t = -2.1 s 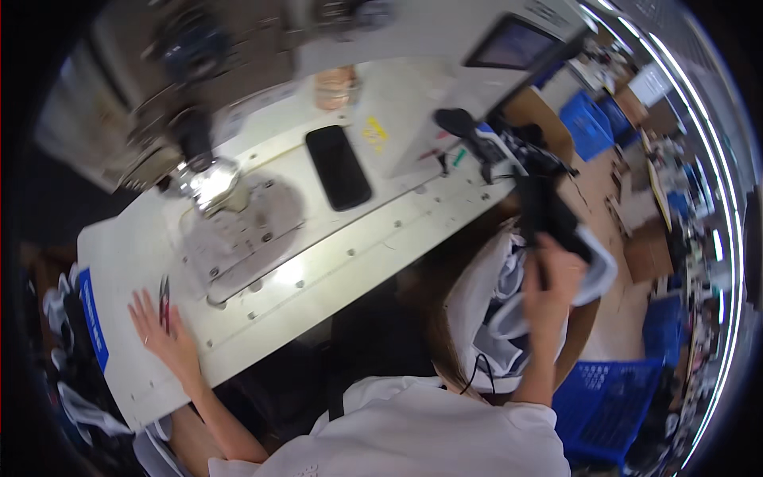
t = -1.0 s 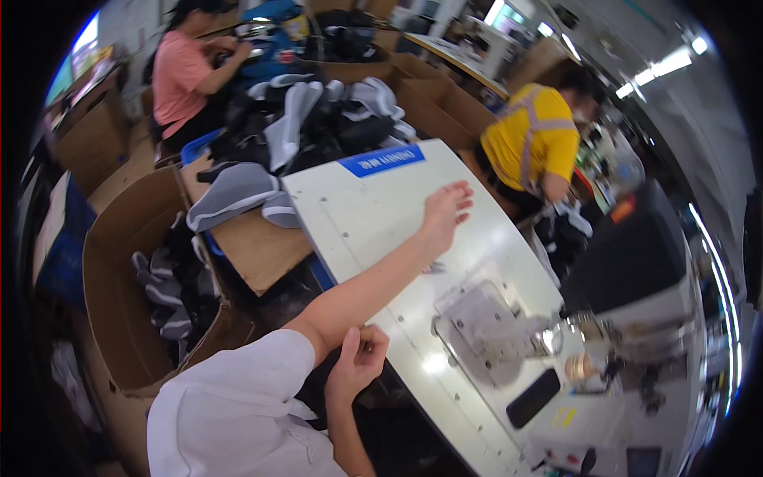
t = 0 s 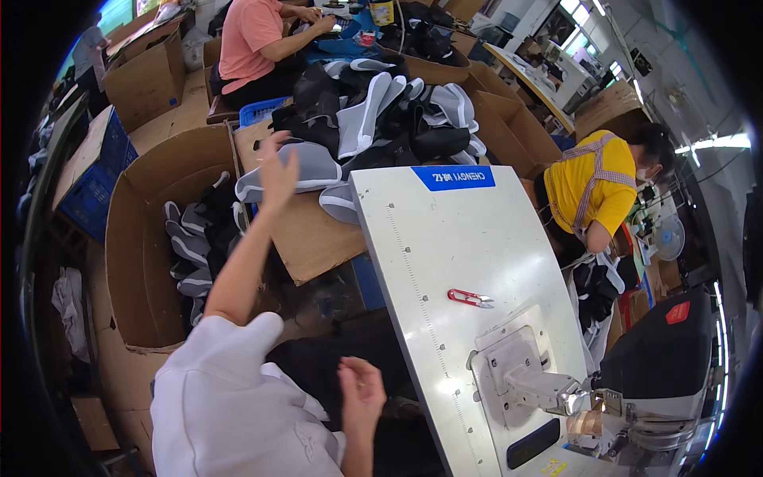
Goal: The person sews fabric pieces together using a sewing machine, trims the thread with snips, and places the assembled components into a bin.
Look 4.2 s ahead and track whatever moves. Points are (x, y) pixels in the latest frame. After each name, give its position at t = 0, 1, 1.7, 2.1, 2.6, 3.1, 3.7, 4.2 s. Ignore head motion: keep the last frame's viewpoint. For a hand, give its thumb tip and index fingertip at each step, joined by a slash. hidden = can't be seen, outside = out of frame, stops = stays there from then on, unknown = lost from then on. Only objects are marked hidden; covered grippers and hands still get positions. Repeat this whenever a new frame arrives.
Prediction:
black and grey shoe upper: (300, 169) (498, 356) (521, 371) (532, 340) (531, 378) (534, 387) (554, 388) (543, 403)
left hand: (298, 150)/(288, 135) (451, 378)/(476, 348) (517, 351)/(543, 342) (556, 306)/(569, 306) (547, 348)/(565, 357) (541, 373)/(559, 376) (540, 379)/(566, 379) (532, 381)/(552, 385)
right hand: (342, 372)/(349, 361) (474, 387)/(481, 383) (502, 404)/(519, 391) (577, 386)/(568, 389) (563, 422)/(564, 423) (529, 426)/(539, 427) (530, 427)/(536, 418) (543, 418)/(564, 409)

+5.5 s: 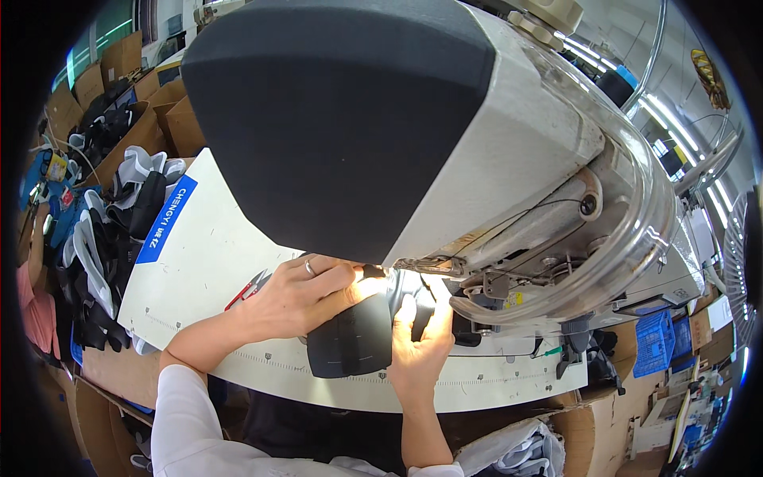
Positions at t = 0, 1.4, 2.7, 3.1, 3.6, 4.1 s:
black and grey shoe upper: (360, 328) (365, 333) (376, 322) (382, 310) (388, 294) (396, 287)
left hand: (339, 305)/(351, 289) (343, 309)/(367, 292) (350, 314)/(368, 303) (356, 310)/(367, 300) (345, 294)/(364, 289) (349, 295)/(363, 284)
right hand: (403, 311)/(418, 285) (402, 311)/(427, 285) (401, 308)/(431, 287) (401, 303)/(434, 278) (397, 303)/(426, 279) (393, 316)/(415, 291)

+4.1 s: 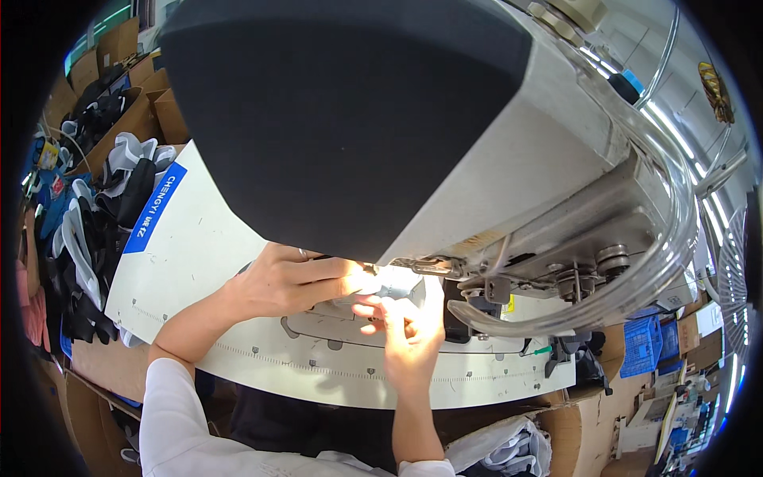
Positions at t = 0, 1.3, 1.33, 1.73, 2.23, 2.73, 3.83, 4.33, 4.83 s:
black and grey shoe upper: (387, 284) (371, 283) (371, 282) (365, 286) (326, 276) (291, 339) (329, 345) (334, 343) (337, 342)
left hand: (339, 291)/(354, 280) (347, 290)/(361, 280) (348, 290)/(362, 280) (345, 284)/(357, 278) (328, 257)/(348, 238) (281, 354)/(236, 239) (308, 332)/(306, 324) (325, 292)/(317, 274) (344, 296)/(336, 297)
right hand: (383, 312)/(406, 287) (391, 297)/(403, 292) (390, 297)/(402, 291) (392, 296)/(407, 285) (398, 300)/(408, 294) (295, 354)/(310, 333) (402, 313)/(423, 309) (406, 311)/(404, 300) (405, 311)/(401, 302)

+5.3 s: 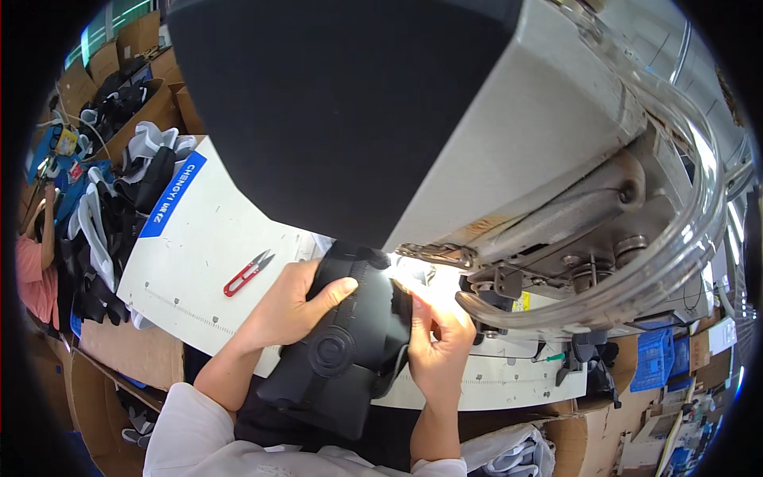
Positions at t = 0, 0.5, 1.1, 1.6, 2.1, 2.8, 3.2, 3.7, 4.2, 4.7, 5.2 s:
black and grey shoe upper: (346, 334) (340, 331) (352, 318) (345, 305) (353, 301) (360, 303) (363, 297) (385, 304) (402, 302) stops
left hand: (353, 287)/(347, 286) (354, 274)/(341, 261) (326, 427)/(357, 393) (331, 398)/(369, 386) (339, 382)/(376, 355) (322, 373)/(363, 357) (325, 365)/(368, 349) (331, 333)/(376, 320) (339, 323)/(379, 304) (342, 308)/(379, 295) (342, 309)/(389, 289)
right hand: (416, 301)/(413, 290) (410, 312)/(412, 295) (414, 324)/(409, 309) (423, 315)/(409, 302) (419, 333)/(409, 317) (427, 336)/(393, 327) (427, 331)/(422, 317) (442, 296)/(438, 289) (455, 293)/(455, 284) (454, 270)/(459, 261) (446, 285)/(448, 275)

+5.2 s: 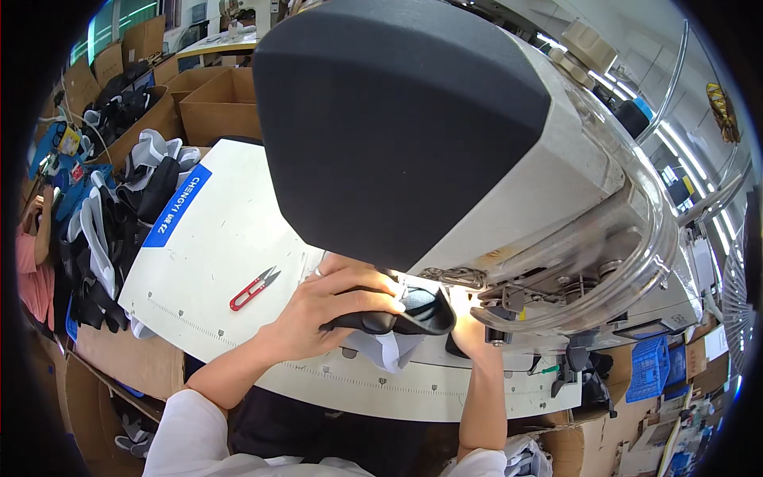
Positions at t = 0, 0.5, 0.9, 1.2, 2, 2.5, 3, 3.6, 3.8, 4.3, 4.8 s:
black and grey shoe upper: (399, 316) (343, 346) (336, 356) (287, 253) (361, 307) (370, 309) (375, 308) (381, 304) (342, 263) (297, 243) (341, 347)
left hand: (348, 325)/(394, 305) (298, 313)/(319, 312) (286, 326)/(301, 317) (257, 234)/(287, 194) (363, 322)/(375, 317) (360, 319)/(377, 311) (366, 311)/(375, 307) (360, 307)/(370, 301) (329, 258)/(349, 244) (264, 188)/(258, 177) (366, 266)/(369, 249)
right hand: (444, 302)/(445, 293) (365, 358)/(375, 319) (371, 355)/(377, 330) (480, 298)/(482, 290) (421, 285)/(419, 276) (422, 290)/(422, 282) (426, 293)/(429, 285) (465, 282)/(465, 278) (471, 273)/(467, 269) (315, 287)/(321, 260) (364, 327)/(366, 329)

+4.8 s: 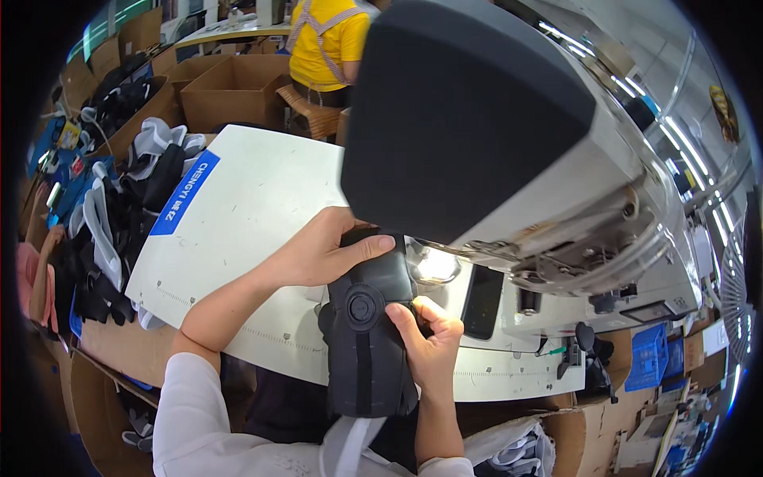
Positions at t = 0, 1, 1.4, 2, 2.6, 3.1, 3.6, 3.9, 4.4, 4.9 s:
black and grey shoe upper: (367, 328) (359, 324) (362, 321) (368, 318) (377, 334) (361, 331) (367, 333) (359, 330) (578, 458) (483, 476)
red thread snips: hidden hidden hidden hidden (268, 268) (276, 329) (326, 302) (323, 288) (262, 245) (262, 245)
left hand: (394, 246)/(395, 230) (396, 229)/(401, 220) (392, 228)/(395, 219) (390, 216)/(391, 208) (262, 282)/(260, 265) (269, 330)/(277, 317) (327, 308)/(323, 296) (331, 295)/(327, 286) (260, 256)/(254, 226) (241, 264)/(236, 234)
right hand: (390, 308)/(391, 310) (406, 289)/(396, 309) (409, 287)/(401, 289) (418, 292)/(410, 293) (347, 359)/(351, 362) (333, 358)/(335, 360) (335, 357)/(336, 360) (325, 355)/(326, 358) (565, 457)/(575, 454) (492, 470)/(513, 472)

